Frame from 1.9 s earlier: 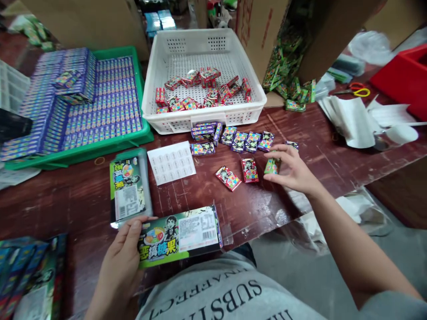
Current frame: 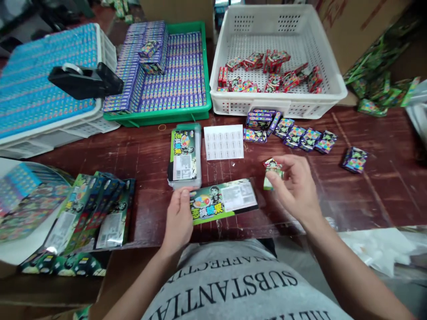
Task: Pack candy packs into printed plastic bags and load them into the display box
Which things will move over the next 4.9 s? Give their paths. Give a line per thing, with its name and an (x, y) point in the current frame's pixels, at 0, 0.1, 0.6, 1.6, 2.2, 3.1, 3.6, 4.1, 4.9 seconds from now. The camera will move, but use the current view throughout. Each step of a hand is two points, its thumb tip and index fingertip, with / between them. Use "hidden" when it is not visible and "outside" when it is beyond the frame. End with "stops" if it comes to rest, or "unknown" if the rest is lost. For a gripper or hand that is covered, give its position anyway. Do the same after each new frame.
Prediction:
green and black printed plastic bag: (222, 200) (213, 202) (211, 206) (238, 213) (232, 206) (214, 210) (217, 207) (218, 195) (218, 195)
green candy pack: (270, 180) (268, 182) (253, 206) hidden hidden hidden hidden hidden hidden
left hand: (190, 190)/(194, 191) (182, 193)/(186, 193) (176, 195)/(180, 196) (218, 202)/(211, 182) (220, 192)/(211, 173) (203, 180)/(203, 181) (208, 181)/(209, 181) (208, 129)/(208, 121) (204, 124)/(203, 130)
right hand: (269, 179)/(272, 158) (263, 188)/(266, 166) (263, 225)/(250, 191) (237, 189)/(246, 163) (246, 190)/(244, 177) (215, 181)/(216, 179) (225, 176)/(217, 172) (226, 129)/(227, 127) (235, 119)/(234, 125)

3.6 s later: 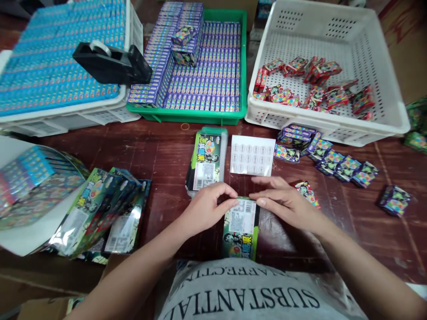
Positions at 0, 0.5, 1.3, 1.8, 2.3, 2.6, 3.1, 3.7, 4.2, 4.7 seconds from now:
green and black printed plastic bag: (240, 229) (242, 215) (242, 215) (242, 215) (242, 215) (244, 217) (248, 229) (226, 207) (183, 253) (49, 227)
left hand: (238, 203)/(238, 201) (245, 142)/(246, 134) (244, 138)/(239, 142) (239, 140)/(235, 145) (243, 146)/(236, 135) (244, 187)/(247, 190) (248, 204)/(253, 192) (201, 205)/(191, 178) (135, 271)/(133, 238) (38, 252)/(26, 258)
right hand: (259, 201)/(249, 194) (264, 146)/(264, 143) (279, 138)/(274, 142) (281, 139)/(278, 140) (278, 149)/(276, 123) (264, 183)/(258, 159) (257, 201)/(251, 174) (300, 214)/(297, 212) (226, 225)/(216, 210) (78, 182)/(86, 174)

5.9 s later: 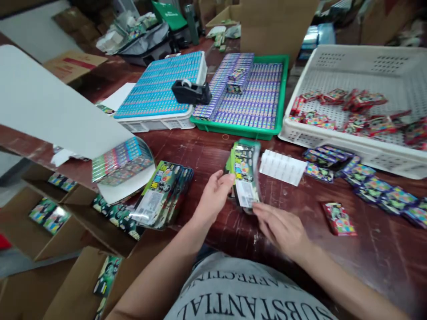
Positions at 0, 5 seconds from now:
left hand: (238, 179)/(233, 175) (162, 115)/(166, 97)

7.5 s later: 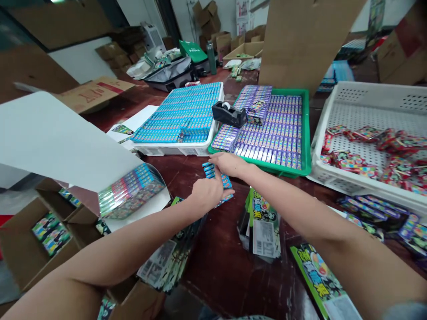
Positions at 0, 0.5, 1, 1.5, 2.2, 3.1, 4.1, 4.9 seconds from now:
bunch of blue candy packs: (218, 180) (224, 189) (218, 179) (221, 179) (226, 186) (227, 194) (231, 187) (223, 193)
single blue candy pack: hidden hidden hidden hidden hidden (243, 164) (264, 180) (277, 188)
left hand: (234, 193)/(217, 169) (234, 161)/(230, 155) (211, 157)/(207, 153) (215, 163)/(214, 167) (217, 179)/(218, 176) (223, 186)/(225, 160) (228, 211)/(241, 178) (226, 224)/(224, 221)
right hand: (216, 164)/(210, 164) (215, 211)/(233, 179) (226, 205)/(218, 194) (221, 202)/(234, 186) (238, 174)/(223, 167) (240, 170)/(244, 160) (263, 186)/(260, 168) (217, 172)/(225, 167)

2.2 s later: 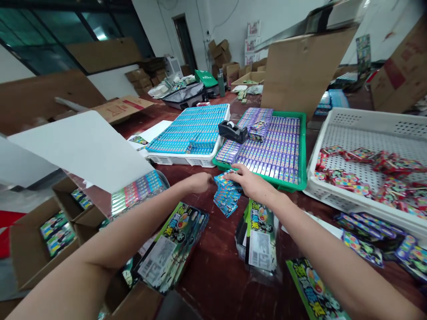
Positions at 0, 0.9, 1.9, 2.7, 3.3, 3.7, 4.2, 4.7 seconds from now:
bunch of blue candy packs: (226, 195) (226, 202) (231, 196) (224, 202) (226, 196) (220, 199) (221, 199) (221, 202)
single blue candy pack: hidden (242, 175) (261, 191) (273, 199) stops
left hand: (218, 188)/(219, 185) (224, 194)/(227, 171) (227, 219)/(241, 188) (224, 230)/(222, 228) (226, 216)/(222, 214) (225, 215)/(222, 214) (211, 196)/(210, 185) (209, 192)/(211, 181)
right hand: (237, 184)/(224, 177) (239, 180)/(243, 172) (259, 195)/(258, 179) (219, 181)/(227, 178) (229, 188)/(230, 181) unknown

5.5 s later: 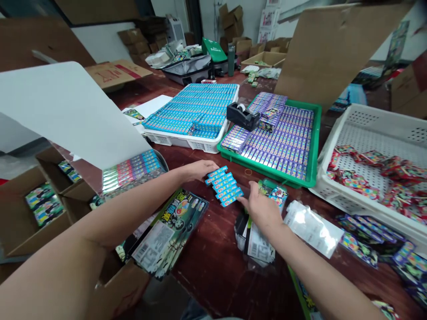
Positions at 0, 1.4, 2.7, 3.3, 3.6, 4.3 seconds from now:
bunch of blue candy packs: (224, 186) (220, 173) (235, 166) (234, 163) stops
purple candy pack: (270, 113) (270, 113) (270, 113) (271, 109) (277, 103) hidden
left hand: (222, 169)/(220, 174) (231, 174)/(224, 163) (237, 145)/(239, 160) (231, 144)/(234, 150) (222, 137)/(223, 142) (238, 130)/(235, 131)
right hand: (241, 197)/(249, 185) (227, 173)/(226, 173) unknown

